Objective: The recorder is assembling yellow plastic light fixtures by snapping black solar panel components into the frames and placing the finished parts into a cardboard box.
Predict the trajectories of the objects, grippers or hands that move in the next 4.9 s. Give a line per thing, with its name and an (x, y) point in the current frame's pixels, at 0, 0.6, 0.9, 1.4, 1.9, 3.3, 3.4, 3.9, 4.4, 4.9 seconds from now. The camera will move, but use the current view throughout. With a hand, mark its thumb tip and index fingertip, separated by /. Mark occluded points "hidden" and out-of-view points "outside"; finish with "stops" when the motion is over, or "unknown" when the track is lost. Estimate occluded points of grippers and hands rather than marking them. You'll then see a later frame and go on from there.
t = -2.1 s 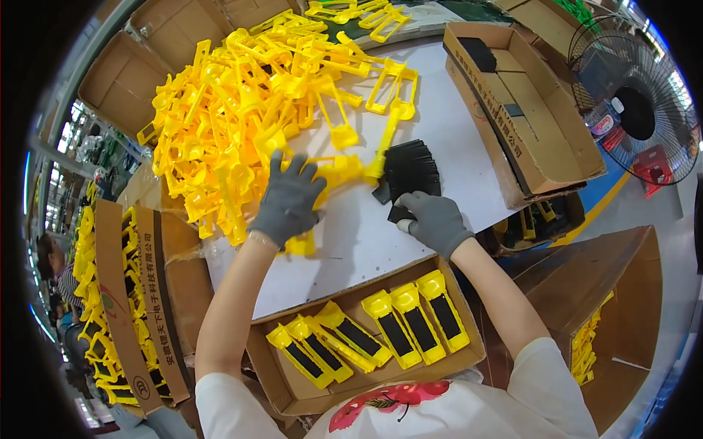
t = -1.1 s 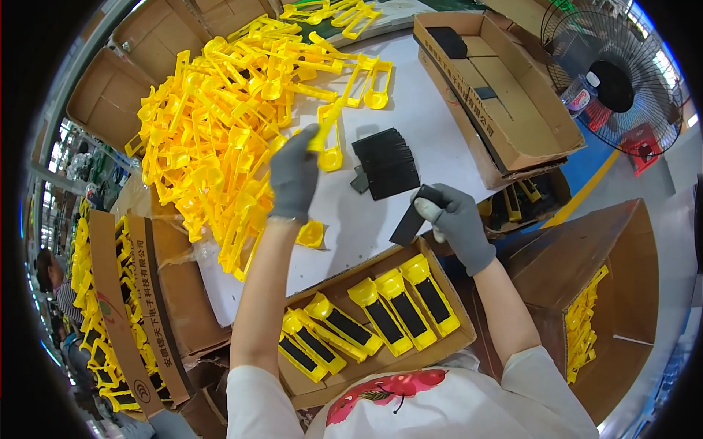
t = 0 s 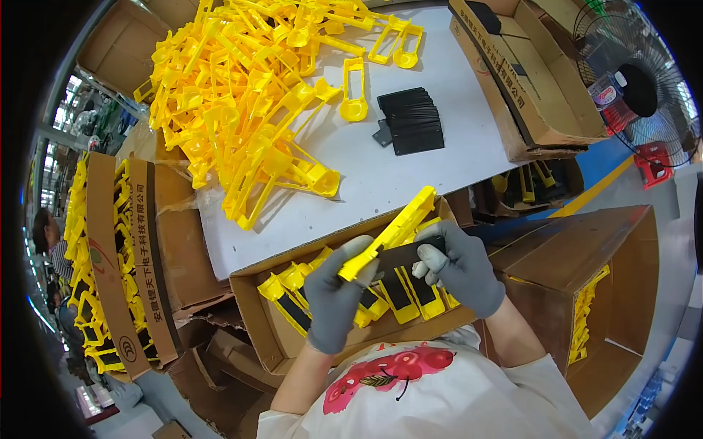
yellow plastic frame: (390, 233) (384, 243) (383, 243) (363, 299) (316, 323) (338, 300) stops
black solar panel: (406, 254) (397, 250) (391, 251) (369, 303) (324, 324) (341, 303) stops
yellow plastic frame: (354, 89) (354, 89) (354, 89) (354, 89) (354, 89) (354, 89) (361, 84) (331, 119) (326, 225) (342, 233)
black solar panel: hidden hidden hidden hidden hidden hidden hidden hidden (415, 158) (439, 154)
left hand: (369, 261)/(364, 239) (359, 269)/(361, 251) (366, 270)/(368, 252) (347, 309)/(349, 296) (289, 336)/(289, 322) (348, 109)/(332, 100) (357, 105)/(341, 95) (298, 140)/(293, 135) (296, 253)/(300, 239) (311, 260)/(316, 245)
right hand: (423, 249)/(418, 241) (417, 244)/(421, 235) (410, 248)/(423, 230) (391, 296)/(402, 280) (362, 322)/(361, 294) (440, 153)/(435, 143) (438, 153)/(435, 139) (413, 168)/(414, 152) (414, 154)/(417, 147) (441, 139)/(442, 125)

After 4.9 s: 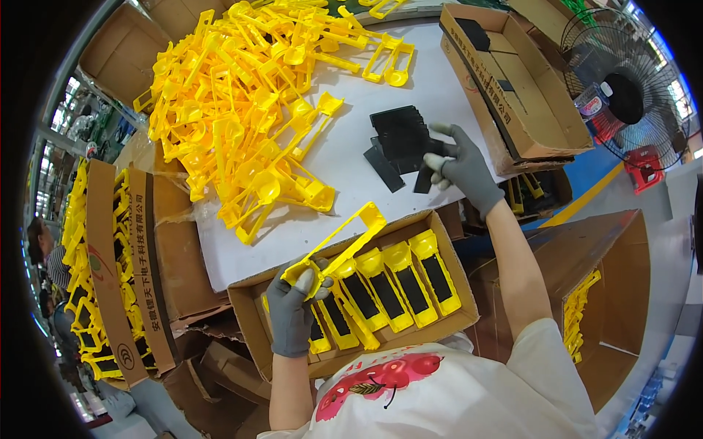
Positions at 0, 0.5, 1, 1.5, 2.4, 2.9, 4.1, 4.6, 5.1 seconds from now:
yellow plastic frame: (335, 247) (370, 258) (375, 263) (384, 288) stops
black solar panel: (427, 170) (384, 267) (382, 269) (388, 291) stops
yellow plastic frame: hidden hidden hidden hidden hidden (254, 183) (378, 262) (379, 265) (382, 266)
black solar panel: (383, 169) (383, 169) (383, 169) (383, 169) (383, 169) (383, 173) (388, 271) (386, 273) (391, 269)
left hand: (306, 272)/(311, 258) (341, 278)/(344, 264) (350, 284)/(354, 272) (365, 300)/(368, 286) (361, 232)/(358, 219) (257, 211)/(249, 161) (355, 290)/(356, 271) (358, 295)/(360, 278) (366, 290)/(366, 275)
right hand: (428, 156)/(429, 141) (401, 255)/(395, 253) (395, 260)/(406, 252) (415, 285)/(422, 260) (386, 181)/(401, 169) (394, 189)/(406, 183) (406, 261)/(413, 251) (404, 266)/(415, 254) (402, 269)/(419, 247)

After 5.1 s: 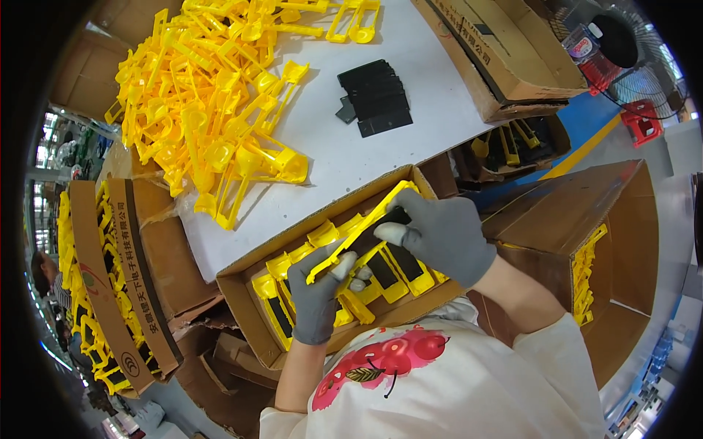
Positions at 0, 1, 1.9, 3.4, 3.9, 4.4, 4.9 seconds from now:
yellow plastic frame: (362, 233) (393, 244) stops
black solar panel: (373, 235) (400, 250) stops
yellow plastic frame: hidden hidden (233, 135) (367, 256) (353, 274) (367, 255) (367, 255)
black solar panel: hidden hidden (395, 132) (374, 261) (356, 276) (368, 259) (368, 259)
yellow plastic frame: (235, 189) (235, 189) (235, 189) (235, 189) (235, 189) (238, 159) (222, 175)
left hand: (350, 261)/(350, 243) (377, 230)/(350, 223) (220, 159)/(214, 159) (347, 273)/(347, 259) (333, 270)/(334, 258) (258, 155)/(230, 169) (227, 200)/(221, 195)
right hand: (386, 233)/(403, 207) (405, 135)/(403, 121) (403, 139)/(410, 136) (398, 248)/(411, 216) (405, 291)/(415, 256) (408, 168)/(410, 152) (376, 143)/(372, 125)

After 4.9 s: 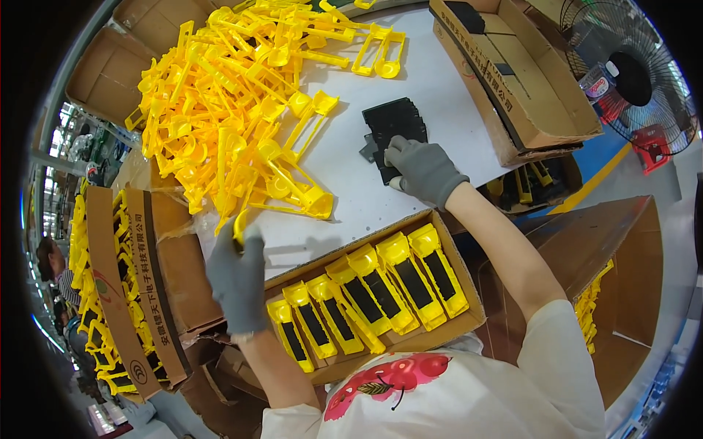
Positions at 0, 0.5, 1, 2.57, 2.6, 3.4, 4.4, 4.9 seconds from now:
yellow plastic frame: (246, 203) (281, 242) (324, 245) (375, 324) (373, 323) (283, 298) (316, 314) (316, 314)
black solar panel: (388, 167) (390, 157) (435, 141) (379, 328) (377, 328) (291, 298) (319, 318) (319, 318)
yellow frame with black panel: (358, 320) (358, 320) (358, 320) hidden hidden (351, 314) (346, 301) (346, 300)
left hand: (251, 231)/(243, 223) (255, 275)/(258, 254) (296, 271)/(300, 256) (360, 330)/(361, 321) (358, 330)/(360, 321) (255, 305)/(254, 298) (292, 297)/(282, 288) (302, 310)/(292, 304)
right hand: (397, 182)/(395, 164) (404, 166)/(413, 157) (435, 121)/(436, 114) (404, 331)/(415, 322) (402, 332)/(414, 322) (366, 337)/(367, 334) (366, 310)/(363, 298) (363, 316)/(360, 310)

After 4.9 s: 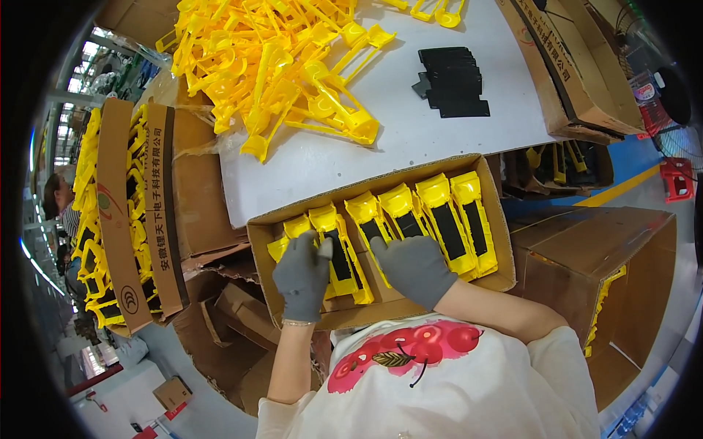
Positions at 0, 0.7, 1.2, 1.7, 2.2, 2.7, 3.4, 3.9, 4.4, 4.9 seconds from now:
yellow plastic frame: hidden hidden hidden hidden hidden (323, 96) (377, 179) (398, 206) (409, 209) (403, 216)
black solar panel: hidden hidden hidden hidden (456, 107) (452, 114) (438, 199) (414, 215) (413, 220) (413, 222)
left hand: (322, 244)/(312, 236) (325, 244)/(316, 226) (352, 240)/(345, 214) (365, 245)/(363, 223) (310, 154)/(312, 134) (313, 84)/(330, 72) (355, 222)/(357, 199) (364, 235)/(369, 211) (379, 234)/(387, 214) (386, 234)/(388, 218)
right hand: (388, 259)/(386, 252) (383, 277)/(383, 273) (393, 246)/(392, 237) (376, 248)/(375, 232) (464, 119)/(462, 102) (458, 122)/(461, 106) (468, 194)/(464, 187) (439, 209)/(440, 204) (435, 211)/(445, 204) (428, 219)/(452, 207)

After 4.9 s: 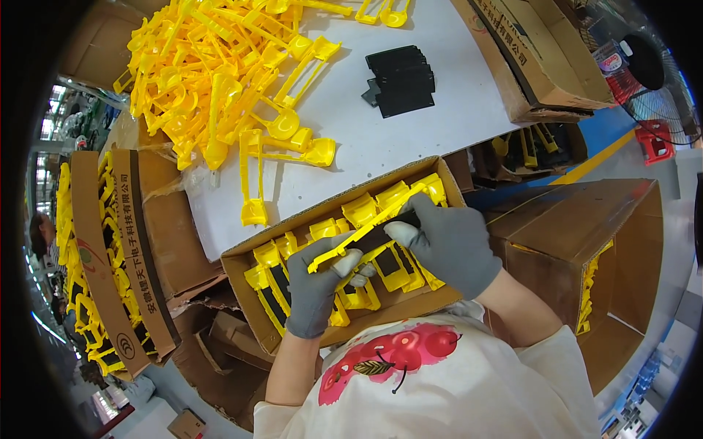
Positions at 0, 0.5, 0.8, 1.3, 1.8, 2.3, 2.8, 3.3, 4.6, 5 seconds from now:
yellow plastic frame: (368, 230) (372, 276) (351, 279) (365, 244) (365, 246) (365, 246) hidden hidden hidden hidden
black solar panel: (379, 235) (377, 281) (355, 282) (370, 251) (368, 253) (368, 253) hidden hidden hidden hidden
yellow plastic frame: (252, 177) (252, 177) (252, 177) (252, 177) (253, 177) (300, 193) (372, 224) (374, 237) (380, 240) (380, 240)
black solar panel: hidden hidden hidden hidden (402, 105) (409, 172) (387, 236) (382, 243) stops
yellow plastic frame: hidden hidden hidden hidden hidden hidden hidden hidden (269, 128) (258, 95)
left hand: (350, 254)/(351, 237) (356, 286)/(359, 272) (329, 286)/(330, 272) (328, 229)/(313, 207) (249, 219)/(241, 213) (278, 236)/(279, 220) (338, 257)/(343, 237) (357, 261)/(359, 243) (276, 129)/(305, 115) (221, 142)/(224, 125)
right hand: (390, 233)/(414, 216) (405, 272)/(416, 260) (386, 286)/(403, 270) (425, 188)/(433, 173) (413, 108)/(409, 91) (420, 154)/(412, 145) (405, 223)/(403, 220) (400, 237)/(426, 217) (426, 115)/(429, 99) (406, 117)/(414, 104)

